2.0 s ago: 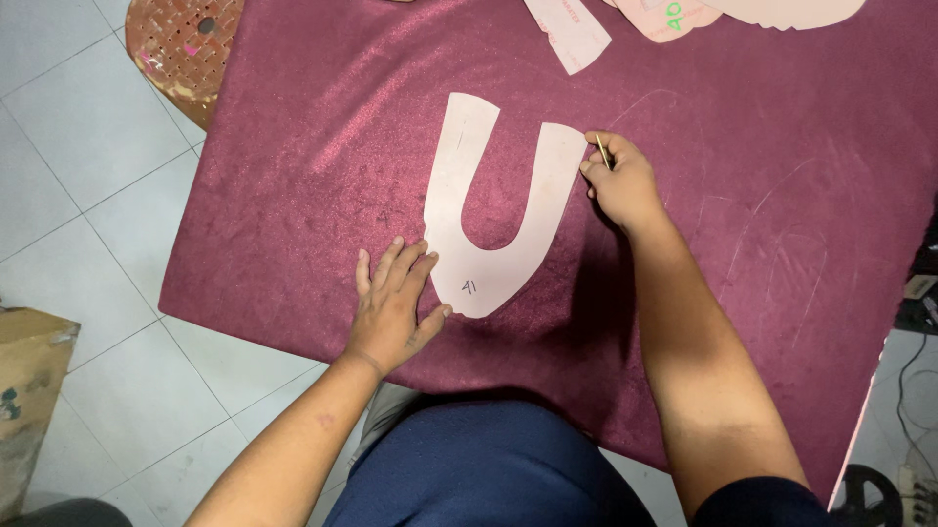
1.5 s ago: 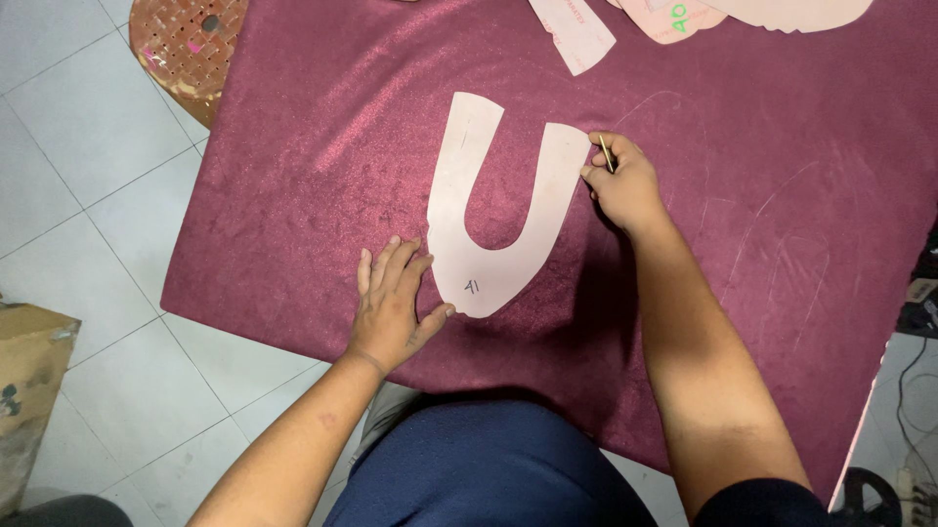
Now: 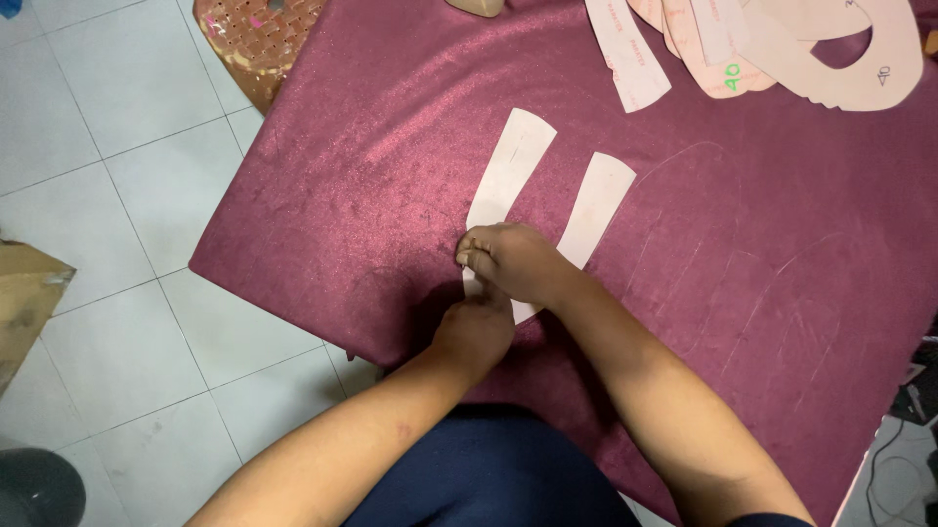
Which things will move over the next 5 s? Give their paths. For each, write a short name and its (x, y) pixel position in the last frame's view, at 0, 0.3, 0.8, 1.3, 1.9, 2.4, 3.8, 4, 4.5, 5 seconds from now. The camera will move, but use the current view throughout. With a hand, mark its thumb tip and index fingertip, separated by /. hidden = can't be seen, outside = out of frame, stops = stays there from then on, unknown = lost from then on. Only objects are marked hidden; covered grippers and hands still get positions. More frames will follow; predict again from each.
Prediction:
thin gold marking pen: (476, 249) (475, 242) (480, 221) (487, 197) (515, 153) (556, 157) (520, 120) (527, 107) (540, 117) (550, 126)
left hand: (497, 315)/(489, 282) (496, 313)/(490, 288) (496, 305)/(494, 276) (496, 281)/(497, 270) (492, 262)/(496, 230) (497, 256)/(497, 226) (502, 227)/(508, 206) (494, 222)/(518, 178) (485, 239)/(518, 177) (478, 260)/(520, 176)
right hand: (462, 257)/(462, 254) (467, 247)/(464, 248) (471, 225)/(471, 226) (480, 199)/(479, 200) (511, 156)/(510, 160) (563, 149)/(555, 161) (516, 118)/(519, 117) (522, 108)/(525, 107) (541, 118)/(540, 112) (551, 128)/(550, 124)

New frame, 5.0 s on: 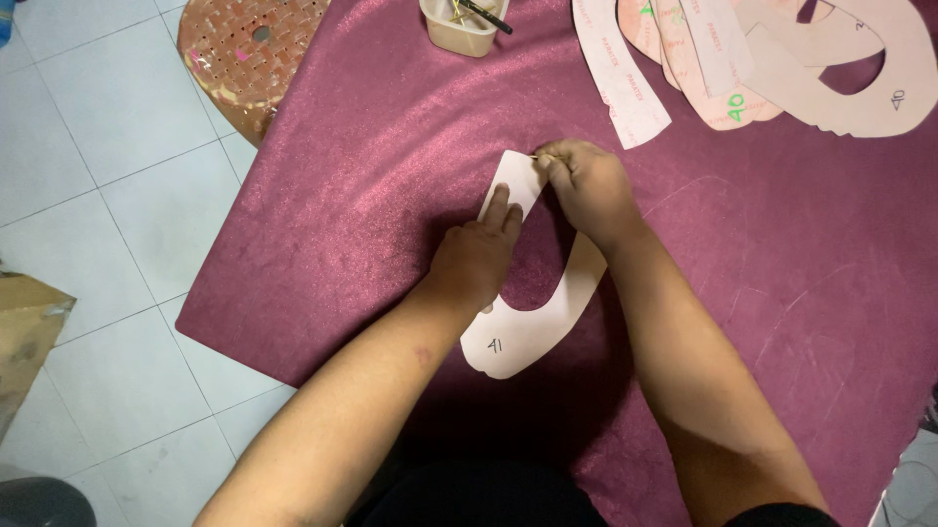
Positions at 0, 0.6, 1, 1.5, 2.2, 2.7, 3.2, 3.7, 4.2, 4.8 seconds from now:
thin gold marking pen: (544, 158) (567, 170) (531, 220) (562, 173) (515, 273) (529, 303) (544, 300) (570, 283) (575, 287) (522, 286)
left hand: (474, 296)/(515, 208) (474, 305)/(515, 205) (476, 306)/(519, 207) (477, 308)/(517, 205) (477, 308)/(515, 211) (480, 296)/(490, 257) (489, 308)/(485, 261) (500, 321)/(489, 263) stops
right hand: (545, 161)/(544, 156) (566, 167)/(567, 164) (530, 226)/(530, 217) (559, 172)/(561, 170) (517, 280)/(513, 270) (534, 308)/(529, 299) (541, 301)/(540, 296) (564, 282)/(567, 282) (576, 286)/(575, 283) (521, 286)/(519, 280)

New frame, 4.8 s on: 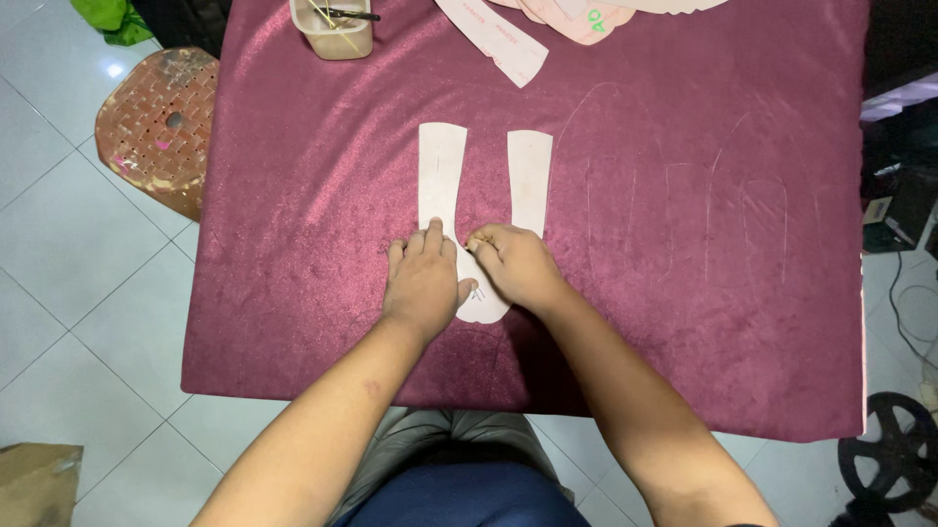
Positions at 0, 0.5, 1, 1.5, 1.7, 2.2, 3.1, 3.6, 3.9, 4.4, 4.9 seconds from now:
thin gold marking pen: (476, 243) (525, 178) (521, 160) (524, 134) (528, 131) (529, 140) (540, 137) (563, 137) (531, 135) (568, 139) (565, 175)
left hand: (471, 288)/(445, 239) (468, 291)/(504, 240) (460, 302)/(508, 239) (464, 285)/(509, 205) (479, 271)/(521, 202) (480, 264)/(523, 201) (477, 254)/(528, 202) (475, 251)/(530, 203) (476, 254)/(529, 202) (474, 243)/(537, 207) (459, 269)/(540, 210)
right hand: (474, 243)/(472, 240) (518, 180)/(520, 179) (519, 158)/(519, 162) (515, 132)/(517, 131) (515, 128)/(517, 124) (522, 137)/(521, 138) (529, 139)/(528, 137) (556, 129)/(557, 135) (521, 137)/(517, 138) (563, 136)/(563, 134) (560, 175)/(557, 175)

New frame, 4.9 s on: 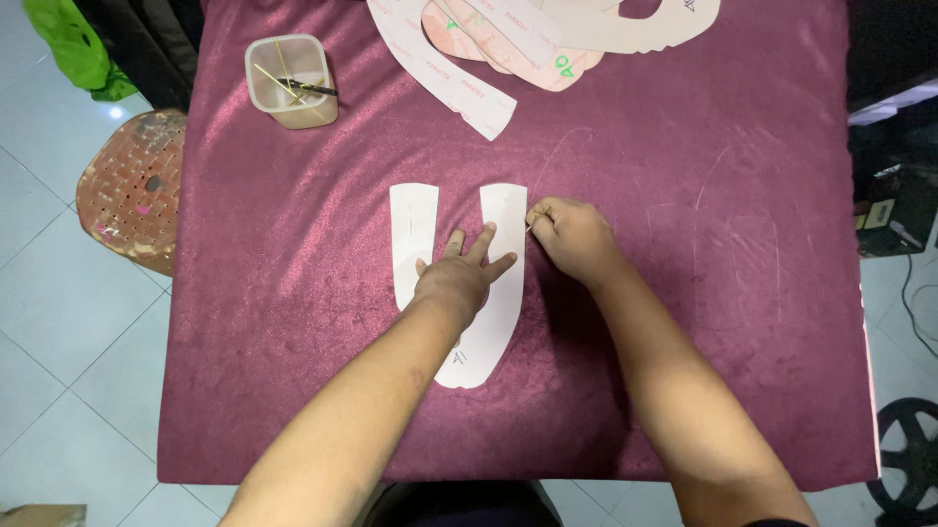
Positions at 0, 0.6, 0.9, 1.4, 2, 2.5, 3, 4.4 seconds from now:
thin gold marking pen: (539, 215) (534, 283) (533, 303) (518, 350) (524, 347) (493, 374) (479, 381) (442, 345)
left hand: (435, 321)/(516, 253) (441, 322)/(516, 278) (434, 319)/(511, 290) (458, 334)/(495, 311) (452, 336)/(462, 328) (461, 356)/(466, 328) (461, 356)/(468, 328) (435, 338)/(455, 331)
right hand: (533, 216)/(531, 215) (537, 280)/(535, 276) (531, 309)/(533, 305) (516, 356)/(516, 351) (520, 351)/(520, 342) (488, 383)/(490, 375) (478, 387)/(476, 378) (443, 359)/(442, 350)

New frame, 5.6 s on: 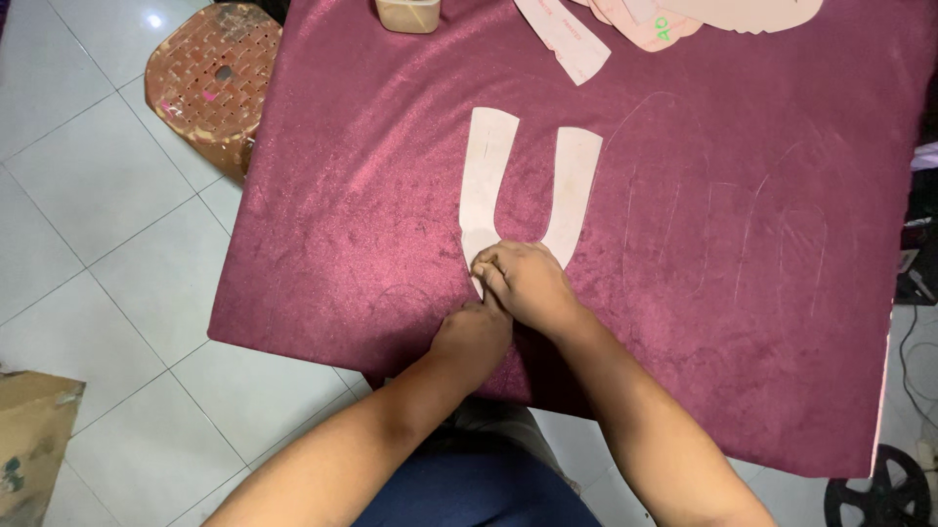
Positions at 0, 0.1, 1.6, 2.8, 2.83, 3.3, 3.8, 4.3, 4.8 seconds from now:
U-shaped shoe pattern marked 41: (478, 243) (478, 243) (478, 243) (478, 243) (478, 243) (478, 243) (478, 243) (488, 260) outside
thin gold marking pen: (485, 261) (486, 243) (584, 237) (599, 248) (599, 248) (601, 248) (568, 86) (602, 171) (642, 203)
U-shaped shoe pattern marked 38: (555, 29) (555, 29) (555, 29) (555, 29) (555, 29) (555, 29) outside outside outside
left hand: (491, 329)/(489, 317) (493, 324)/(490, 310) (369, 303)/(341, 256) (373, 312)/(358, 261) (373, 312)/(358, 262) (368, 309)/(358, 258) (367, 319)/(361, 265) (364, 309)/(359, 259) (361, 292)/(352, 250)
right hand: (480, 266)/(479, 270) (474, 243)/(476, 242) (551, 258)/(600, 210) (574, 250)/(608, 226) (573, 251)/(607, 226) (583, 237)/(605, 219) (556, 80)/(573, 54) (566, 199)/(603, 173) (608, 187)/(622, 183)

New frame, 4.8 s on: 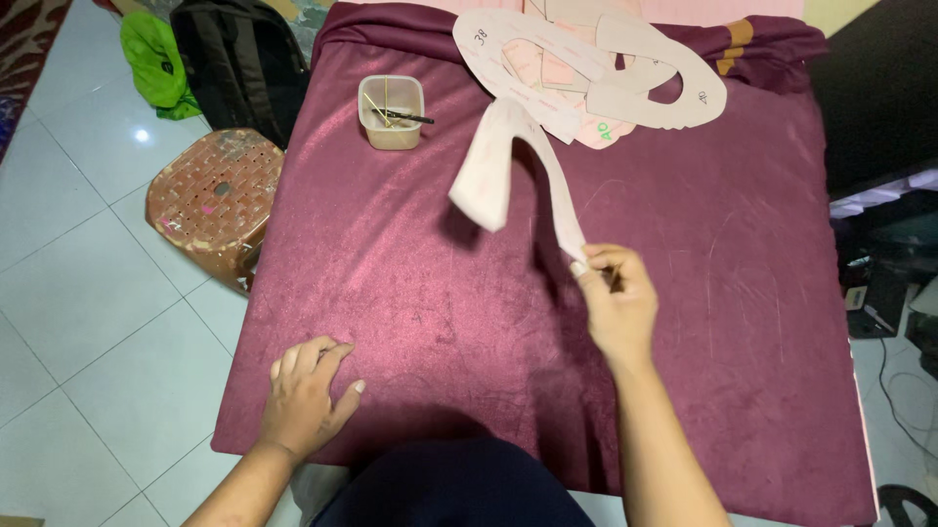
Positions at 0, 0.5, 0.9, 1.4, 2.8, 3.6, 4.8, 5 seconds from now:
U-shaped shoe pattern marked 41: (516, 123) (476, 182) stops
thin gold marking pen: (611, 278) (539, 302) (539, 291) stops
left hand: (359, 385)/(349, 344) (418, 318)/(405, 270) (410, 316)/(412, 279) (406, 310)/(397, 269) (403, 299)/(405, 267) (407, 303)/(404, 271) (404, 302)/(405, 271) (399, 296)/(406, 271)
right hand: (580, 267)/(591, 262) (515, 305)/(530, 282) (518, 293)/(526, 273) (530, 293)/(532, 274) (526, 303)/(532, 269) (530, 303)/(528, 272) (521, 313)/(529, 272) (521, 312)/(530, 271)

